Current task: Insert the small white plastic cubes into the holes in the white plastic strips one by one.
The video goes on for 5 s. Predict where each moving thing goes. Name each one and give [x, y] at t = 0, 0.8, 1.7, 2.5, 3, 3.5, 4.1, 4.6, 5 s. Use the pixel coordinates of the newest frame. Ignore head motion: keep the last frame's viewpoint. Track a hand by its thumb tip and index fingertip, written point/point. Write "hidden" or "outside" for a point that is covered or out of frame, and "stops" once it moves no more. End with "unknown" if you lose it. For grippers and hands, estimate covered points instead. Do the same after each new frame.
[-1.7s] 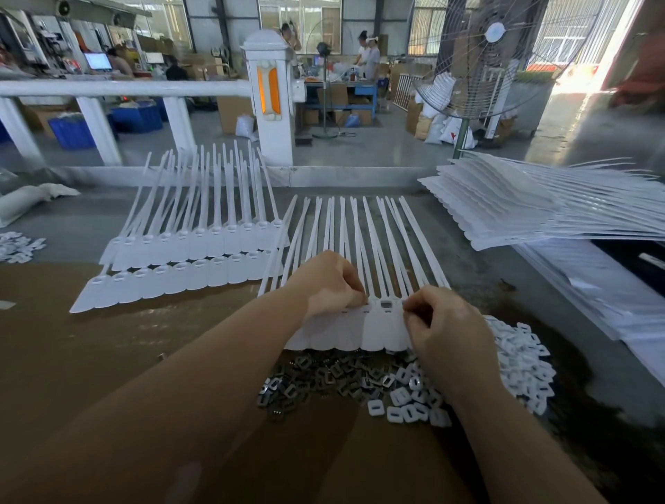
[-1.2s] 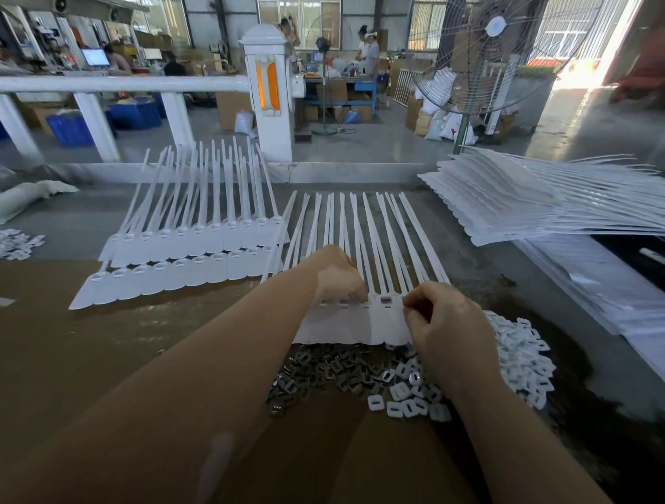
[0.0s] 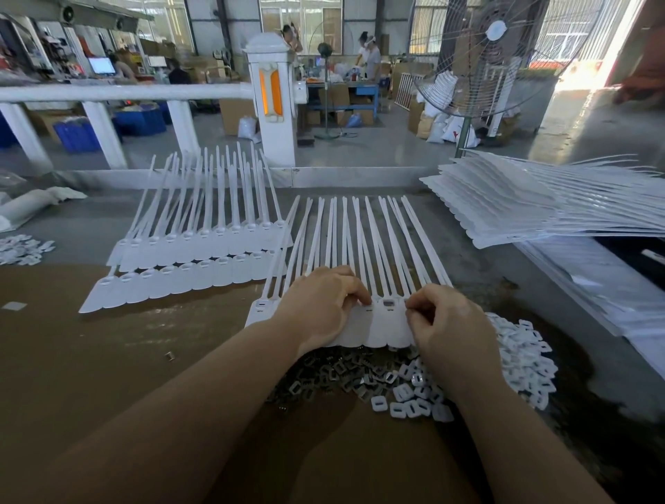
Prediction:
small white plastic cube insert: hidden hidden [378, 291] [386, 291] hidden hidden hidden [389, 303] [389, 305]
left hand: [354, 289]/[372, 296] [416, 383]/[428, 380] [372, 298]/[372, 287] [385, 286]/[392, 287] [389, 293]/[385, 293] [384, 293]/[385, 295] [390, 296]/[394, 293] [377, 292]/[395, 295] [366, 299]/[390, 292]
right hand: [411, 302]/[406, 304] [421, 288]/[414, 290] [418, 290]/[413, 290] [416, 291]/[412, 292] stops

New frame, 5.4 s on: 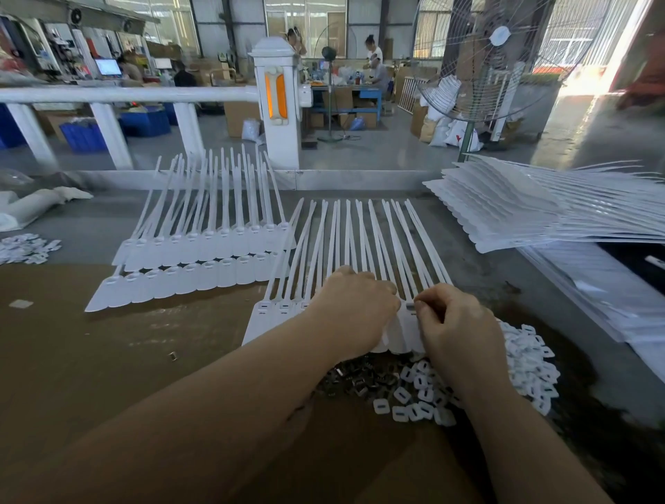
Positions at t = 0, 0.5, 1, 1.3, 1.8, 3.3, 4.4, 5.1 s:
left hand: [379, 309]/[395, 300] [361, 301]/[399, 293] [365, 307]/[395, 294] [420, 354]/[429, 351] [424, 375]/[432, 367] [407, 296]/[411, 296] [415, 301]/[412, 303] [410, 305]/[412, 300]
right hand: [418, 297]/[413, 299] [420, 298]/[414, 301] [423, 298]/[416, 299] [424, 295]/[417, 295] [425, 294]/[418, 295] [438, 293]/[425, 291] stops

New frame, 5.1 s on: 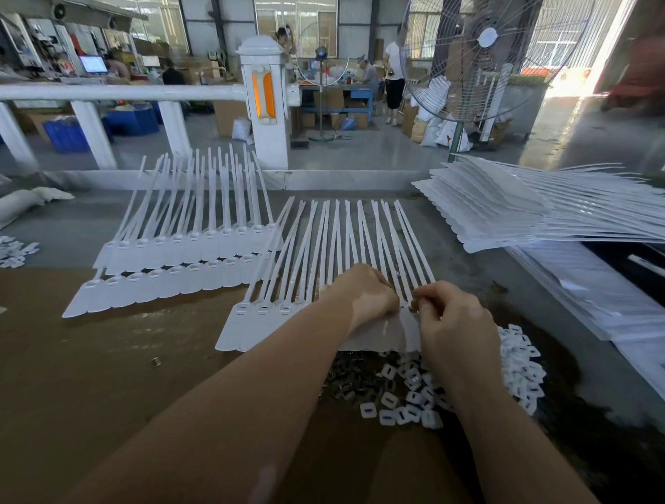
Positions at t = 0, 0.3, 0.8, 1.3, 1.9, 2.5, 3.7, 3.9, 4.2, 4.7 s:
left hand: [398, 306]/[400, 301] [398, 306]/[404, 302] [396, 302]/[400, 296] [323, 257]/[330, 267] [239, 275]/[245, 276] [247, 283]/[250, 276] [254, 284]/[253, 278] stops
right hand: [425, 294]/[413, 290] [426, 294]/[414, 291] [424, 296]/[413, 291] [419, 296]/[410, 290] [415, 320]/[395, 314] [416, 318]/[403, 312] [416, 309]/[400, 305] [419, 292]/[400, 283] [388, 304]/[382, 299] [406, 354]/[396, 350]

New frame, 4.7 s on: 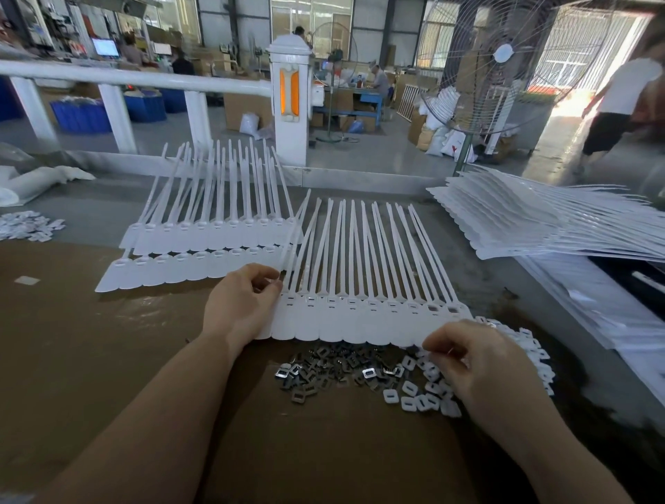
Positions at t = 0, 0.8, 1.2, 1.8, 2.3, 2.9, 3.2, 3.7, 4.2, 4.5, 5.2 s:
left hand: [279, 274]/[277, 269] [280, 273]/[278, 269] [280, 273]/[279, 270] [278, 275]/[278, 272] [279, 276]/[278, 272] [279, 276]/[278, 272] [277, 274]/[278, 270] [274, 276]/[283, 271] [274, 276]/[283, 272] [275, 277]/[283, 273] [283, 276]/[290, 274]
right hand: [427, 349]/[417, 344] [421, 351]/[423, 352] [447, 290]/[434, 286] [445, 295]/[438, 293] [441, 306]/[432, 306] [453, 308]/[433, 300] [455, 303]/[442, 297] [452, 310]/[440, 304] [440, 337]/[431, 336] [421, 339]/[431, 335] [435, 335]/[442, 331]

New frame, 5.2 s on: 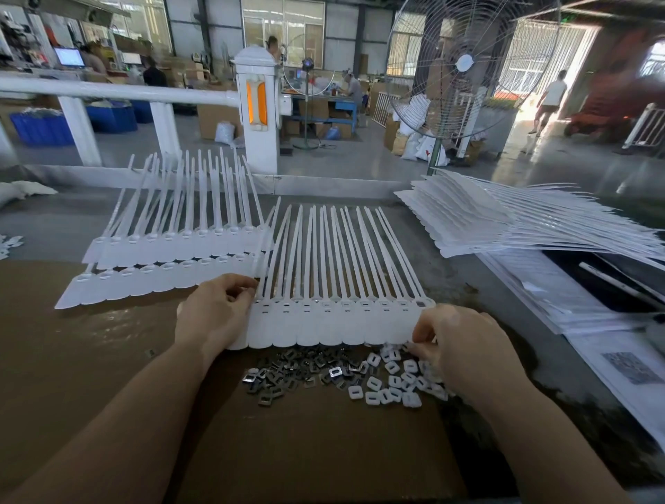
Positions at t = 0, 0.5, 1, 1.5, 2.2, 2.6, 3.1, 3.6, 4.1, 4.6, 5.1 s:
right hand: [398, 331]/[405, 327] [391, 354]/[386, 345] [419, 302]/[411, 300] [423, 293]/[415, 294] [423, 291]/[416, 292] [423, 290]/[416, 295] [426, 293]/[416, 294] [425, 294]/[414, 293] [427, 297]/[416, 298] [423, 298]/[415, 299] [433, 305]/[412, 296]

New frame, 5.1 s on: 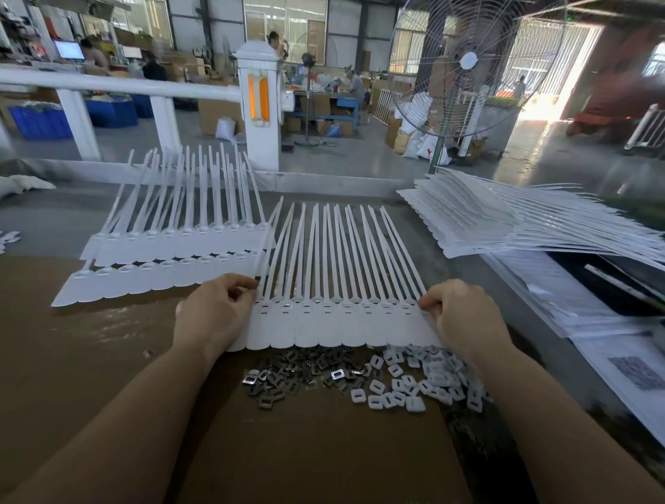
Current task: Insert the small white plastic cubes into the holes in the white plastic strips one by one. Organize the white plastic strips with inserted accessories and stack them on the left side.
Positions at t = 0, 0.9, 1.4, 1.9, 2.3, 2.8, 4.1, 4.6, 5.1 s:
white plastic seal-tag strip: [328, 288] [329, 289] [336, 289] [341, 280] [345, 279] [342, 278] [337, 275] stops
left hand: [254, 283]/[260, 280] [252, 281]/[258, 280] [334, 351]/[336, 304] [344, 321]/[351, 271] [338, 294]/[326, 278] [234, 253]/[230, 249] [226, 248]/[209, 230] [224, 254]/[227, 222] [229, 253]/[224, 224]
right hand: [437, 306]/[416, 297] [437, 304]/[418, 295] [424, 287]/[402, 279] [426, 287]/[407, 279] [369, 298]/[365, 303] [347, 293]/[344, 298] [338, 295]/[352, 316] [344, 292]/[353, 310] [343, 293]/[354, 306]

